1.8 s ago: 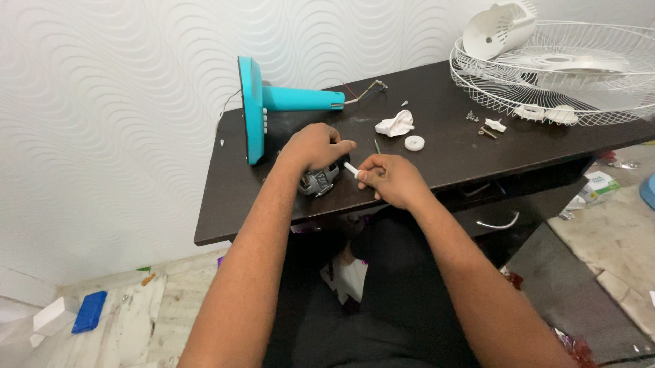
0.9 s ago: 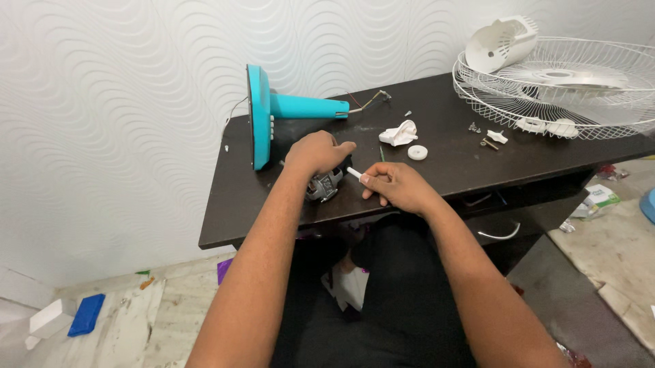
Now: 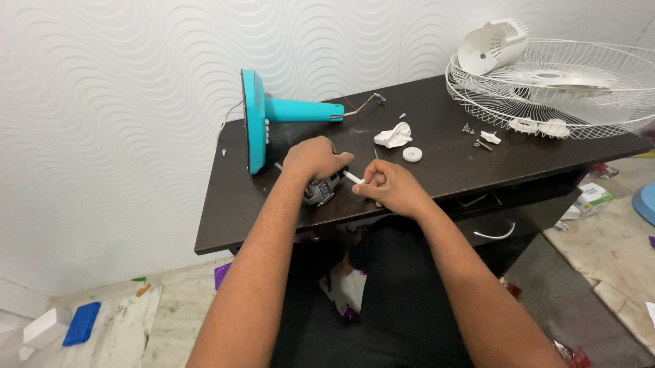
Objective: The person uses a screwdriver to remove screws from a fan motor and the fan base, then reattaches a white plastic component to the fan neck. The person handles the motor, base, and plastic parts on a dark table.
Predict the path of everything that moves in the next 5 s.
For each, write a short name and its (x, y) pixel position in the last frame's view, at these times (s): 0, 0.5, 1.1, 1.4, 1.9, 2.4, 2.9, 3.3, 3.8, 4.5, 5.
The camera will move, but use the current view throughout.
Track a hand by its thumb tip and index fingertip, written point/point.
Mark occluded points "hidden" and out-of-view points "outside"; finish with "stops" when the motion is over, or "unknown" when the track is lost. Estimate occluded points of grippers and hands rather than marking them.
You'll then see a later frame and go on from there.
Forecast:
turquoise fan base with neck: (259, 119) (259, 119) (259, 119) (259, 119) (259, 119) (259, 119) (259, 119) (259, 119) (259, 119) (258, 109) (234, 116)
left hand: (350, 160)/(330, 163) (349, 162)/(329, 166) (349, 164)/(330, 162) (351, 163)/(331, 162) (344, 143)/(333, 154) (342, 149)/(337, 151) (341, 146)/(333, 156) (343, 144)/(331, 156) (337, 142)/(328, 150) (271, 139)/(231, 126) (249, 145)/(238, 158)
right hand: (354, 189)/(367, 186) (356, 183)/(364, 192) (353, 189)/(369, 189) (359, 177)/(365, 195) (357, 189)/(367, 191) (359, 188)/(363, 189) (360, 183)/(360, 185) (360, 184)/(360, 186) (362, 181)/(360, 184) (367, 192)/(361, 173) (364, 177)/(362, 168)

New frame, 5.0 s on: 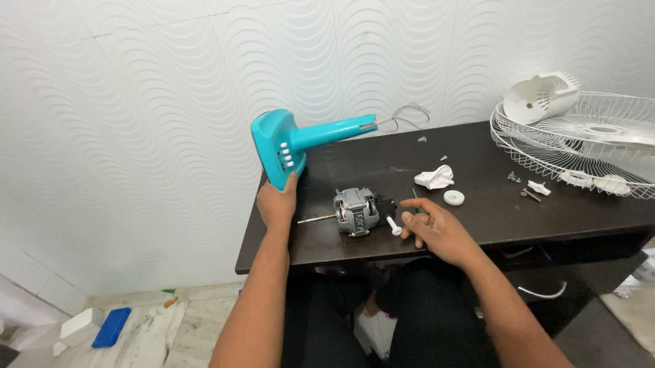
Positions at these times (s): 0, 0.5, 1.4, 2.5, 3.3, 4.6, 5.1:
turquoise fan base with neck: (283, 146) (275, 151) (288, 165) (288, 159) (295, 150) (280, 152) (280, 161)
metal fan motor with white knob: (358, 211) (358, 211) (358, 211) (358, 210) (361, 211) (372, 167) (376, 172)
left hand: (293, 174)/(282, 185) (280, 173)/(283, 180) (275, 168)/(282, 181) (288, 171)/(260, 154) (297, 174)/(278, 165) (265, 164)/(253, 168) (254, 164)/(246, 170)
right hand: (403, 217)/(401, 207) (401, 215)/(398, 211) (401, 217)/(399, 216) (398, 234)/(392, 221) (400, 232)/(392, 224) (376, 183)/(363, 150) (352, 209)/(363, 178)

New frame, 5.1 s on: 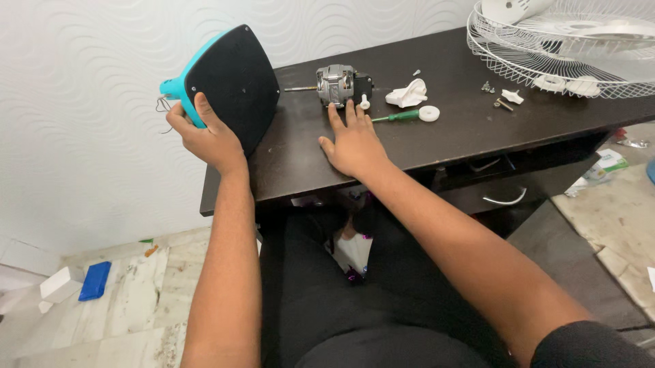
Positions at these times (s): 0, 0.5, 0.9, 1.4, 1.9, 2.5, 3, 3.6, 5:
turquoise fan base with neck: (231, 90) (245, 95) (254, 92) (264, 109) (279, 135) (312, 139) (315, 136) (323, 133) (388, 169)
metal fan motor with white knob: (339, 86) (336, 78) (334, 60) stops
green-handled screwdriver: (401, 116) (401, 116) (401, 116) (401, 116) (394, 117) (366, 115) (302, 153) (308, 167) (353, 222)
left hand: (199, 95)/(193, 104) (218, 96)/(211, 100) (219, 94)/(218, 95) (223, 119)/(225, 113) (231, 146)/(234, 129) (291, 158)/(270, 106) (296, 155)/(272, 107) (310, 160)/(279, 94) (364, 207)/(361, 149)
right hand: (321, 140)/(331, 104) (319, 122)/(337, 75) (325, 125)/(339, 102) (373, 158)/(377, 155) (392, 131)/(404, 124) (394, 135)/(383, 113) (328, 174)/(328, 153) (333, 190)/(326, 164) (373, 258)/(368, 220)

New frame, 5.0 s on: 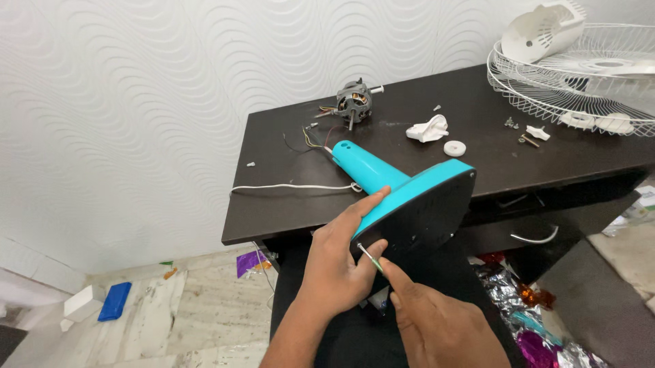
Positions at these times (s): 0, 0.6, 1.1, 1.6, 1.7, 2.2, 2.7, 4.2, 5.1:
turquoise fan base with neck: (411, 210) (417, 211) (413, 211) (390, 217) (379, 215) (406, 252) (448, 265) (433, 194) (445, 193)
green-handled screwdriver: (377, 265) (389, 266) (380, 261) (454, 252) (494, 242) (477, 254) (512, 261) (429, 223) (416, 205)
left hand: (386, 247)/(385, 189) (389, 243)/(388, 188) (385, 243)/(380, 188) (359, 250)/(343, 202) (344, 251)/(319, 212) (373, 305)/(367, 270) (440, 286)/(397, 204) (415, 201)/(398, 157) (422, 203)/(410, 156)
right hand: (395, 299)/(390, 258) (410, 278)/(390, 267) (398, 273)/(389, 260) (441, 256)/(449, 232) (475, 241)/(493, 218) (454, 237)/(447, 253) (493, 253)/(480, 264) (415, 220)/(419, 202) (419, 226)/(419, 198)

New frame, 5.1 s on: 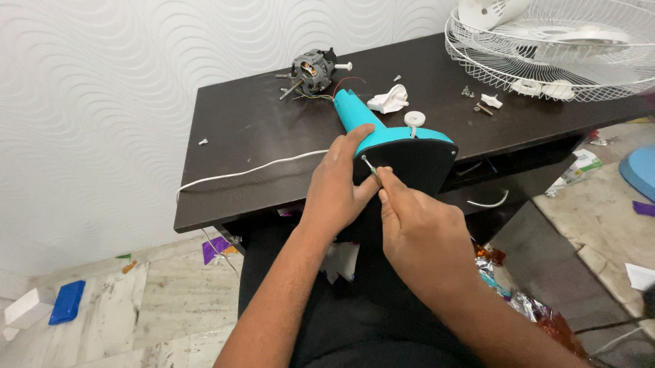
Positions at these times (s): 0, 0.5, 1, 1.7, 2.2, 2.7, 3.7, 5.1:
turquoise fan base with neck: (405, 164) (397, 164) (384, 180) (382, 179) (383, 178) (384, 180) (365, 171) (291, 143)
green-handled screwdriver: (377, 176) (373, 182) (484, 177) (467, 168) (451, 149) (449, 151) (427, 138) (375, 152)
left hand: (383, 174)/(370, 128) (383, 170)/(353, 127) (372, 174)/(340, 134) (371, 174)/(340, 136) (372, 173)/(339, 134) (381, 177)/(345, 135) (356, 167)/(318, 134) (253, 165)/(199, 152)
right hand: (380, 197)/(379, 169) (376, 192)/(370, 173) (476, 173)/(481, 161) (467, 179)/(467, 162) (460, 178)/(457, 153) (469, 193)/(454, 157) (438, 168)/(436, 141) (351, 168)/(368, 164)

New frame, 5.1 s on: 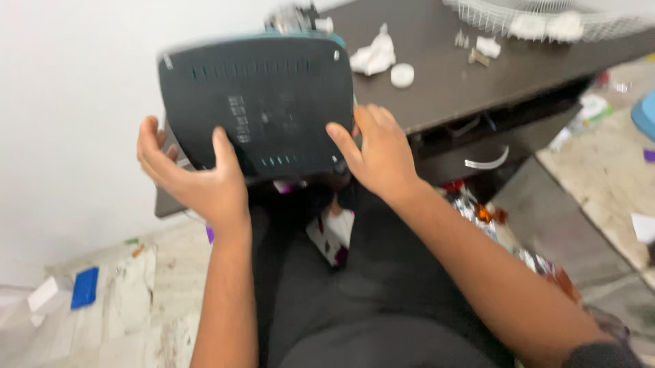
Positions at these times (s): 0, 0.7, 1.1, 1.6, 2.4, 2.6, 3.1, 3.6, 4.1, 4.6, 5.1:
turquoise fan base with neck: (258, 105) (276, 103) (277, 98) (277, 100) (279, 100) (278, 101) (277, 103) (273, 100) stops
green-handled screwdriver: (356, 110) (356, 94) (356, 41) (351, 39) (336, 29) (331, 24) (326, 22) (370, 138) (367, 139) (353, 128) (349, 128)
left hand: (217, 135)/(149, 123) (303, 61)/(296, 48) (309, 52)/(304, 56) (307, 52)/(303, 54) (308, 54)/(302, 52) (308, 54)/(303, 51) (300, 57)/(319, 33) (305, 51)/(299, 53) (304, 49)/(295, 47) (306, 51)/(291, 47) (299, 62)/(289, 55)
right hand: (330, 130)/(350, 124) (337, 107)/(348, 87) (347, 43)/(361, 34) (341, 46)/(345, 28) (336, 45)/(340, 26) (337, 50)/(338, 27) (333, 24)/(342, 32) (362, 142)/(362, 127) (363, 145)/(361, 129) (365, 145)/(357, 128) (355, 132)/(356, 127)

